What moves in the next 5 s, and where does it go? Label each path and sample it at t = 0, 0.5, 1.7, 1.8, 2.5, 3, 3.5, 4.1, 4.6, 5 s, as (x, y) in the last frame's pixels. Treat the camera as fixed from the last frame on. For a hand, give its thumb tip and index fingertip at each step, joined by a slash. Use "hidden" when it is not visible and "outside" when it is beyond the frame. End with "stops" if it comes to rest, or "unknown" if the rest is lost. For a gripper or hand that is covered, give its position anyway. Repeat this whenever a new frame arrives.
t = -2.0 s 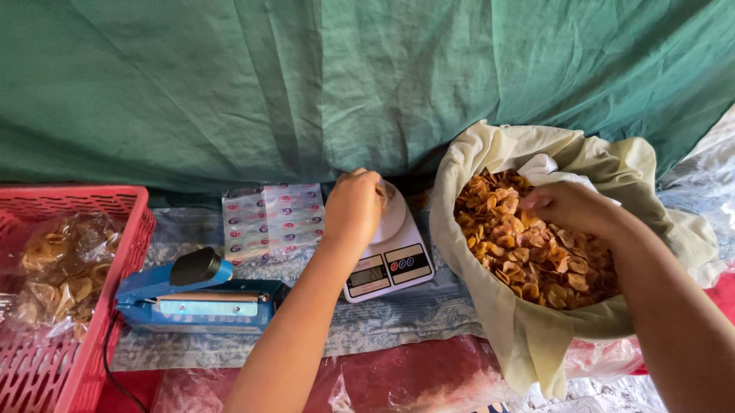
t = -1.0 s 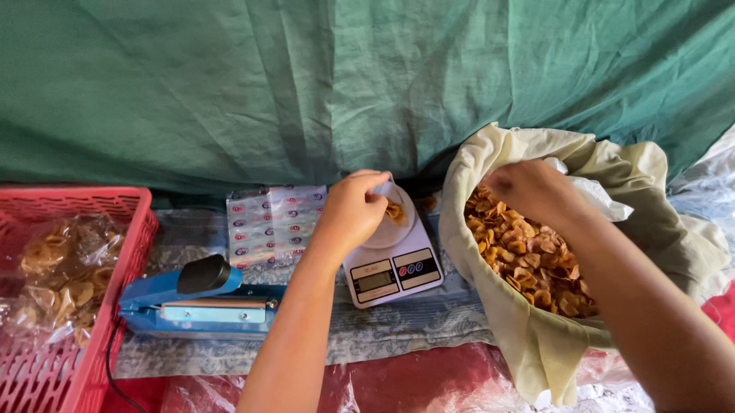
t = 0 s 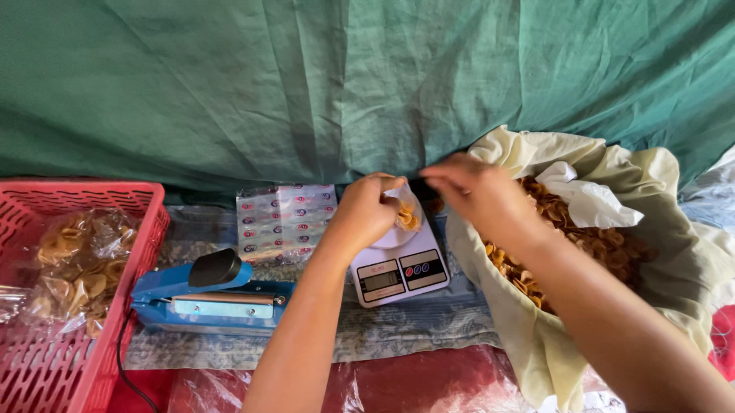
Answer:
small clear plastic bag of chips: (405, 215) (399, 208) (390, 214) (391, 196) (392, 212) (390, 211) (400, 220) (388, 238) (412, 249) (417, 166)
left hand: (390, 200)/(401, 178) (385, 195)/(393, 173) (360, 193)/(372, 189) (359, 189)/(370, 182) (376, 222)/(387, 223) (376, 236)/(395, 233) (370, 226)/(373, 216) (388, 220)/(386, 214) (399, 242)/(382, 231) (391, 158)/(377, 119)
right hand: (435, 183)/(425, 171) (544, 238)/(542, 225) (426, 206)/(421, 202) (425, 197)/(411, 184) (460, 225)/(452, 220) (459, 237)/(435, 223) (437, 214)/(442, 211) (428, 244)/(421, 224) (440, 238)/(441, 230) (437, 146)/(434, 108)

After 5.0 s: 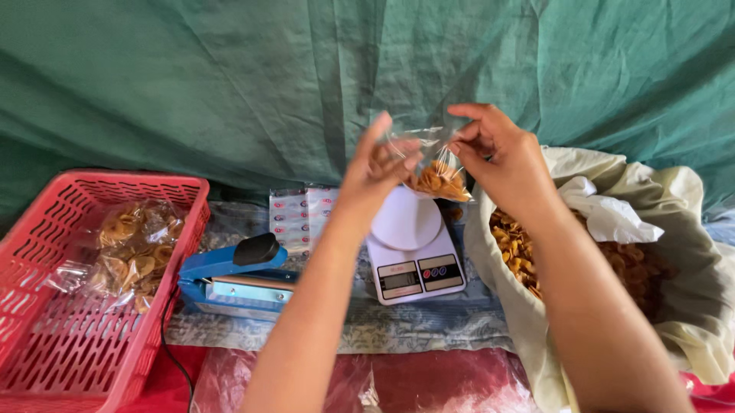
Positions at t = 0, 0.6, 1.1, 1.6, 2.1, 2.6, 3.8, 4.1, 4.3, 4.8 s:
small clear plastic bag of chips: (434, 170) (399, 188) (404, 197) (403, 198) (406, 195) (399, 204) hidden hidden hidden hidden
left hand: (409, 162)/(398, 125) (380, 155)/(388, 157) (381, 178)/(386, 175) (357, 173)/(367, 173) (372, 183)/(374, 171) (373, 177)/(383, 180) (224, 318)/(224, 297) (230, 314)/(231, 292) (232, 311)/(224, 294) (236, 307)/(218, 294)
right hand: (453, 151)/(452, 115) (426, 165)/(431, 143) (428, 169)/(413, 172) (430, 173)/(419, 172) (437, 174)/(428, 175) (430, 181)/(420, 174) (258, 290)/(239, 280) (265, 305)/(237, 303) (268, 318)/(240, 308) (279, 329)/(247, 307)

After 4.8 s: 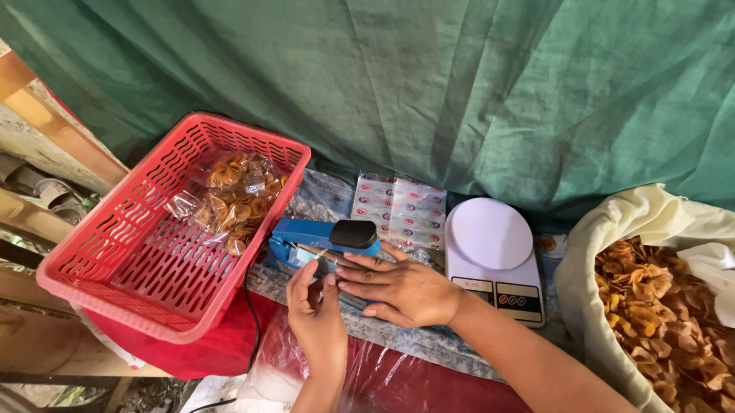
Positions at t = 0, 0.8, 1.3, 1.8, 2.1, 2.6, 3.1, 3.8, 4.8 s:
small clear plastic bag of chips: hidden hidden (338, 268) (340, 264) (341, 266) (346, 233) (348, 233) (348, 232) (343, 264)
left hand: (331, 280)/(317, 263) (338, 283)/(302, 257) (341, 283)/(302, 255) (353, 286)/(303, 254) (355, 287)/(306, 254) (354, 285)/(308, 251) (349, 284)/(305, 252) (345, 278)/(328, 261) (349, 272)/(326, 257)
right hand: (368, 315)/(344, 284) (335, 279)/(314, 248) (349, 260)/(332, 232) (365, 292)/(347, 257) (399, 243)/(391, 204) (379, 269)/(369, 234) (386, 278)/(369, 250) (382, 276)/(369, 252) (370, 262)/(353, 236)

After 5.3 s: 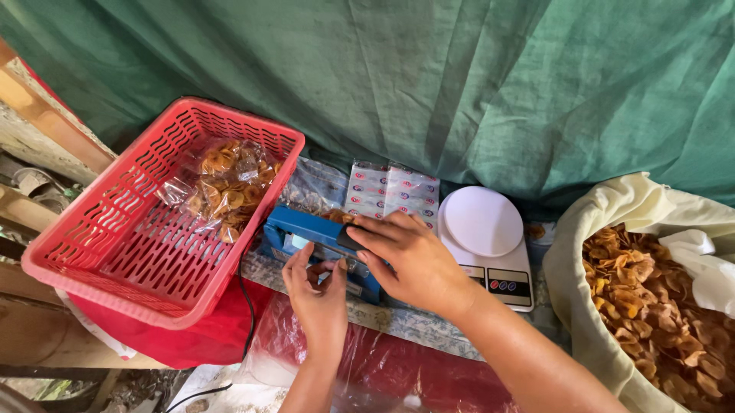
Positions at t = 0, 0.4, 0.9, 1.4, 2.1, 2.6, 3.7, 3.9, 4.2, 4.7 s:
small clear plastic bag of chips: (336, 219) (337, 224) (337, 222) (341, 223) (339, 223) (344, 255) (489, 229) (489, 230) (487, 231) (476, 240)
left hand: (342, 265)/(313, 243) (336, 264)/(303, 246) (323, 255)/(328, 266) (329, 257)/(334, 267) (329, 254)/(338, 264) (327, 240)/(339, 246) (476, 229)/(478, 219) (474, 229)/(478, 219) (473, 228)/(477, 220) (470, 228)/(474, 224)
right hand: (362, 258)/(350, 229) (367, 270)/(355, 240) (364, 267)/(359, 241) (368, 268)/(361, 241) (368, 266)/(358, 240) (357, 221)/(343, 194) (484, 238)/(471, 226) (483, 238)/(470, 225) (481, 240)/(468, 226) (499, 232)/(486, 224)

